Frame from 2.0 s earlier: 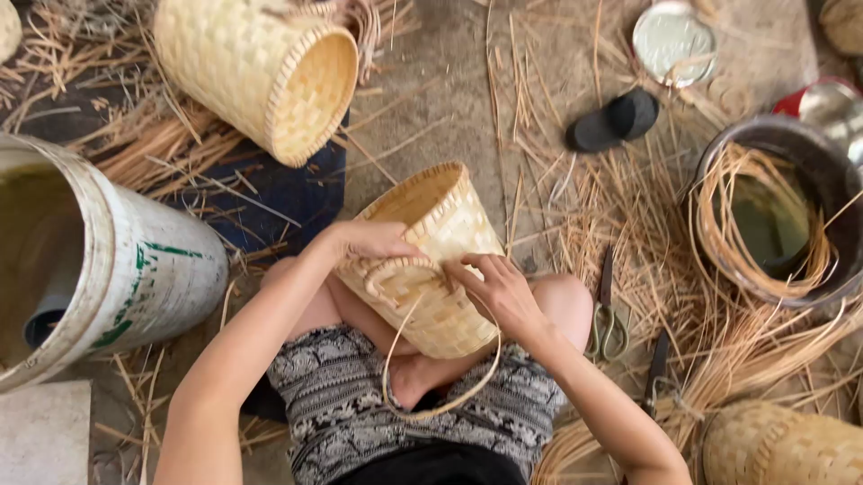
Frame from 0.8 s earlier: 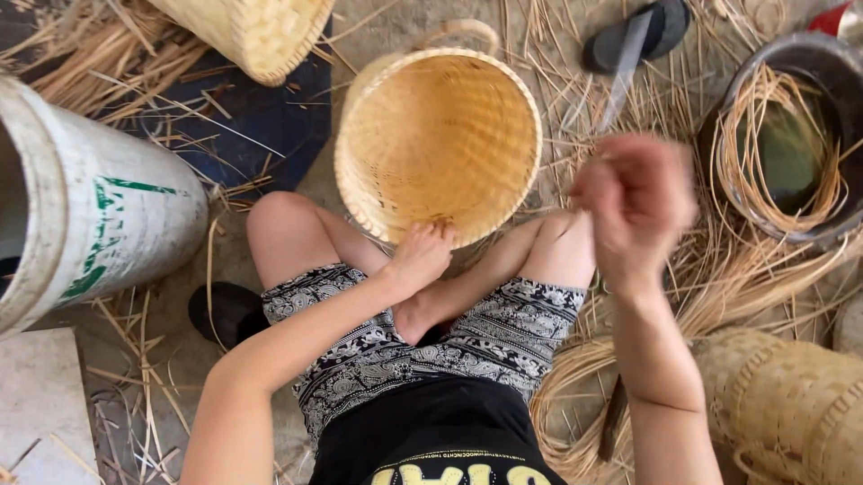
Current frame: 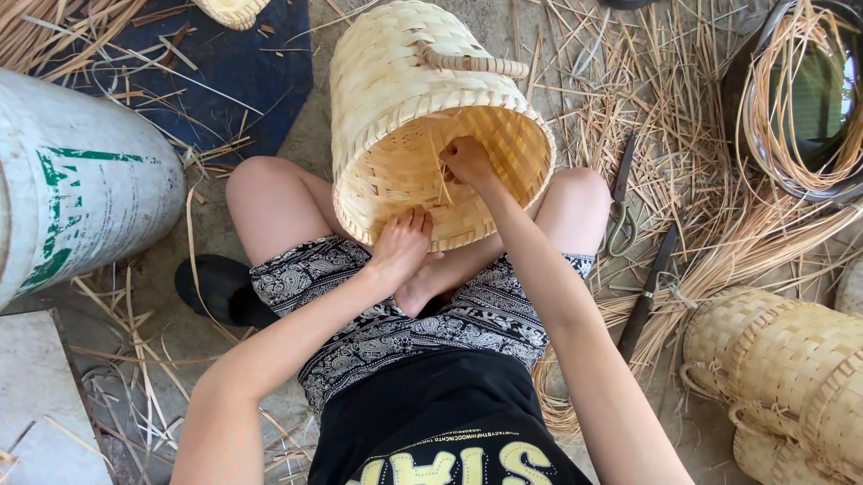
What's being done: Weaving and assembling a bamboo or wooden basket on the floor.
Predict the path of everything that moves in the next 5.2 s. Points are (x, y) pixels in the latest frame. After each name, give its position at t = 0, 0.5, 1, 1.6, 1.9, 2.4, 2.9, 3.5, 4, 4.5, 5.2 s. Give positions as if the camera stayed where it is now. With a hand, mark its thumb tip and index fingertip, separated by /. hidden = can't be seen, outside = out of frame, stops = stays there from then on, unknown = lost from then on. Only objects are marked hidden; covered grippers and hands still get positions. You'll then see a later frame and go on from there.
woven bamboo basket with handles: (434, 131) (432, 132) (425, 124) (438, 125) (441, 133) (441, 138) (440, 143) (452, 142) (471, 152) (476, 153) (454, 155)
thin bamboo binding strip: (438, 159) (422, 178) (413, 191) (413, 181) (425, 206) (411, 221) (480, 299) (508, 284) (527, 263) (507, 293) (506, 298)
left hand: (436, 258)/(424, 214) (431, 258)/(414, 218) (396, 227)/(391, 218) (400, 241)/(390, 218) (408, 244)/(395, 224) (398, 235)/(392, 224) (422, 264)/(415, 220) (442, 258)/(442, 216) (497, 263)/(478, 219) (476, 259)/(480, 219) (489, 260)/(478, 222)
right hand: (441, 154)/(445, 161) (432, 178)/(433, 180) (425, 217)/(427, 210) (428, 232)/(422, 225) (447, 230)/(442, 224) (430, 241)/(418, 233) (435, 223)/(440, 209) (454, 208)/(464, 208) (485, 211)/(488, 209) (491, 201)/(494, 202) (456, 206)/(461, 198)

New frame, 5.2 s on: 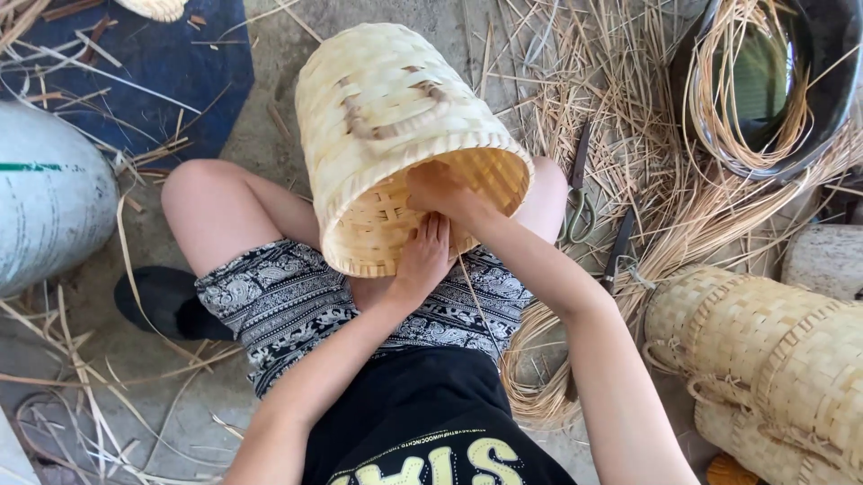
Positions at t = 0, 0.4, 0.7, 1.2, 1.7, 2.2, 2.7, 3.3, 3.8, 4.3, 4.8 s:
woven bamboo basket with handles: (411, 145) (398, 147) (400, 146) (383, 146) (386, 144) (394, 154) (397, 144) (340, 40) (369, 75) (369, 78) (344, 82)
thin bamboo binding strip: (472, 290) (473, 294) (445, 294) (445, 332) (453, 321) (440, 309) (444, 277) (409, 256) (336, 195) (322, 211) (348, 252)
green-handled scissors: (577, 186) (577, 186) (577, 186) (577, 186) (576, 178) (502, 312) (482, 275) (588, 190) (633, 225) stops
left hand: (454, 252)/(440, 215) (458, 249)/(437, 216) (458, 249)/(440, 203) (451, 246)/(426, 200) (451, 257)/(427, 241) (423, 233)/(418, 231) (433, 231)/(421, 235) (376, 131)/(368, 135) (292, 74)/(301, 46) (353, 95)/outside (320, 93)/(236, 6)
right hand: (417, 198)/(422, 189) (450, 228)/(468, 235) (459, 362)/(464, 362) (545, 246)/(534, 251) (563, 219)/(585, 214) (515, 355)/(499, 355) (491, 308)/(490, 322) (565, 202)/(566, 213) (653, 150)/(627, 152) (365, 128)/(401, 62) (325, 146)/(361, 91)

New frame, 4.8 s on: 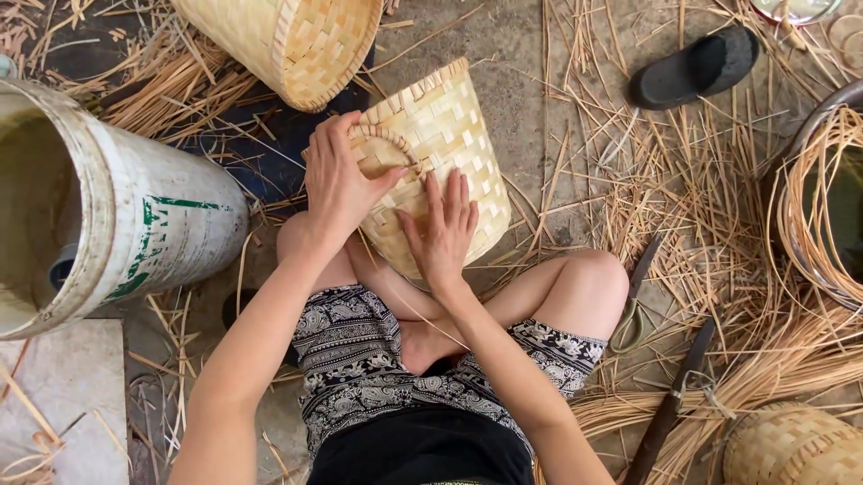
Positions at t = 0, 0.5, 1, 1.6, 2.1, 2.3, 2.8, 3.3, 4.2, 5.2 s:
woven bamboo basket with handles: (425, 168) (434, 170) (439, 160) (460, 177) (472, 198) (475, 204) (480, 206) (480, 210) (472, 199) (474, 196)
thin bamboo binding strip: (398, 296) (396, 265) (410, 306) (566, 264) (501, 254) (552, 315) (551, 309) (552, 311) (469, 208) (490, 229)
left hand: (401, 173)/(356, 116) (399, 151)/(393, 115) (442, 155)/(468, 127) (393, 157)/(404, 183) (402, 178)/(419, 197) (407, 183)/(425, 174) (415, 201)/(445, 199) (419, 205)/(446, 202) (426, 211)/(441, 213) (436, 208)/(448, 210)
right hand: (401, 213)/(434, 174) (390, 254)/(390, 239) (431, 191)/(440, 183) (649, 283)/(652, 268) (494, 243)/(490, 247) (482, 233)/(485, 240) (480, 234)/(480, 245) (480, 238)/(479, 244) (481, 225)/(480, 221) (476, 229)/(481, 220)

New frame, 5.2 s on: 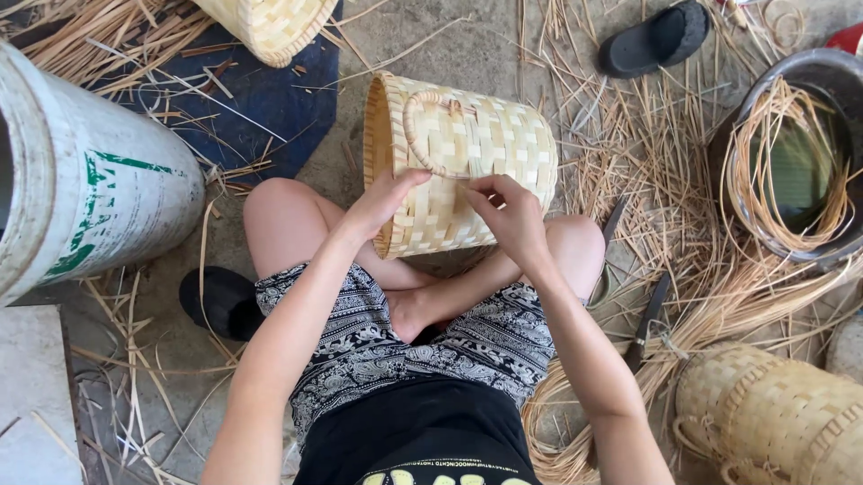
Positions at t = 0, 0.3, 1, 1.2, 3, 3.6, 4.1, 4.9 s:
woven bamboo basket with handles: (458, 164) (462, 166) (462, 176) (462, 174) (467, 185) (454, 188) (449, 178) (470, 177)
thin bamboo binding strip: (483, 195) (478, 192) (569, 234) (573, 224) hidden (572, 357) (539, 180) (520, 105)
left hand: (424, 177)/(433, 180) (423, 175)/(437, 176) (420, 186)/(436, 193) (396, 172)/(434, 177) (432, 209)/(447, 198) (456, 261)/(464, 251) (464, 192)/(470, 185) (481, 177)/(472, 158)

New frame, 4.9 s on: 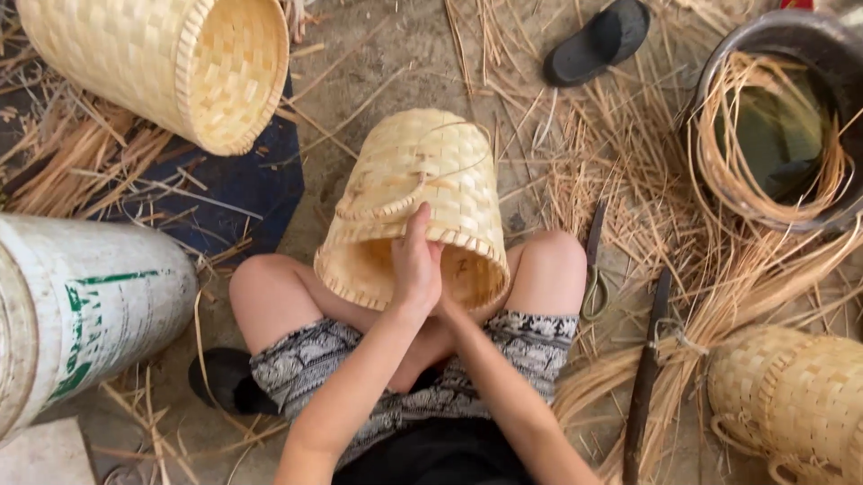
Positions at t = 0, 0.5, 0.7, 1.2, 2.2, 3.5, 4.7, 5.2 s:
woven bamboo basket with handles: (415, 209) (396, 205) (393, 211) (397, 216) (419, 217) (411, 249) (439, 187) (396, 203)
thin bamboo binding strip: (452, 128) (402, 280) (428, 257) (428, 280) (433, 182) (476, 229) (549, 257) (438, 281)
left hand: (422, 208)/(416, 189) (381, 154)/(385, 149) (379, 148)/(388, 144) (391, 125)/(408, 125) (404, 146)/(414, 140) (407, 253)/(413, 244) (418, 290)/(426, 265) (401, 248)/(405, 242)
right hand: (446, 222)/(448, 206) (406, 305)/(402, 288) (451, 324)/(448, 297) (494, 314)/(485, 300) (434, 175)/(427, 161) (519, 277)/(495, 257) (441, 265)/(442, 257) (445, 292)/(448, 276)

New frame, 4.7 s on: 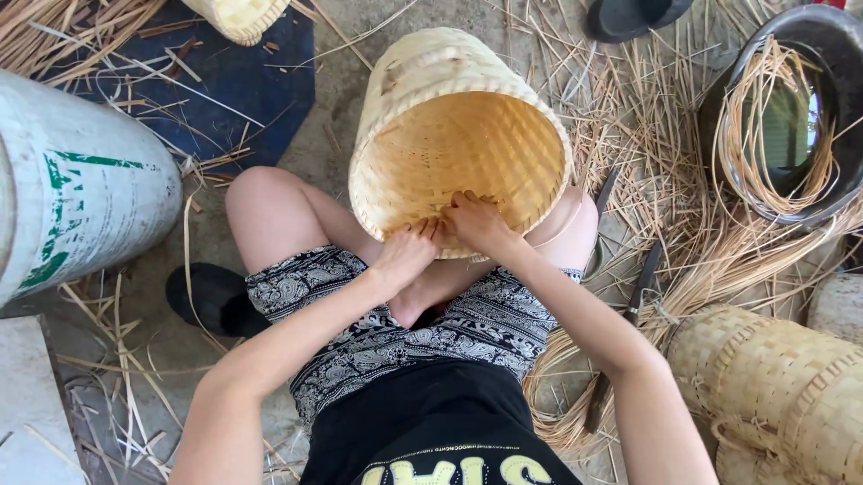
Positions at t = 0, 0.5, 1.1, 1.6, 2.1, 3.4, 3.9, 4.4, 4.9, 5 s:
woven bamboo basket with handles: (458, 144) (432, 149) (458, 181) (455, 180) (434, 189) (431, 92) (424, 125) (434, 124) (454, 148) (452, 150)
thin bamboo binding strip: (556, 232) (466, 236) (460, 242) (453, 229) (548, 218) (449, 252) (430, 198) (374, 265) (437, 223) (436, 224)
left hand: (421, 246)/(433, 223) (431, 197)/(431, 192) (446, 200)/(435, 118) (447, 201)/(430, 101) (436, 161)/(413, 113) (422, 216)/(426, 205) (409, 232)/(414, 217) (414, 246)/(420, 228) stops
right hand: (446, 225)/(447, 217) (471, 248)/(476, 233) (451, 271)/(453, 258) (446, 261)/(446, 251) (630, 239)/(615, 227) (461, 187)/(462, 172) (426, 190)/(430, 182) (406, 241)/(396, 226) (454, 221)/(461, 222) (452, 225)/(460, 225)

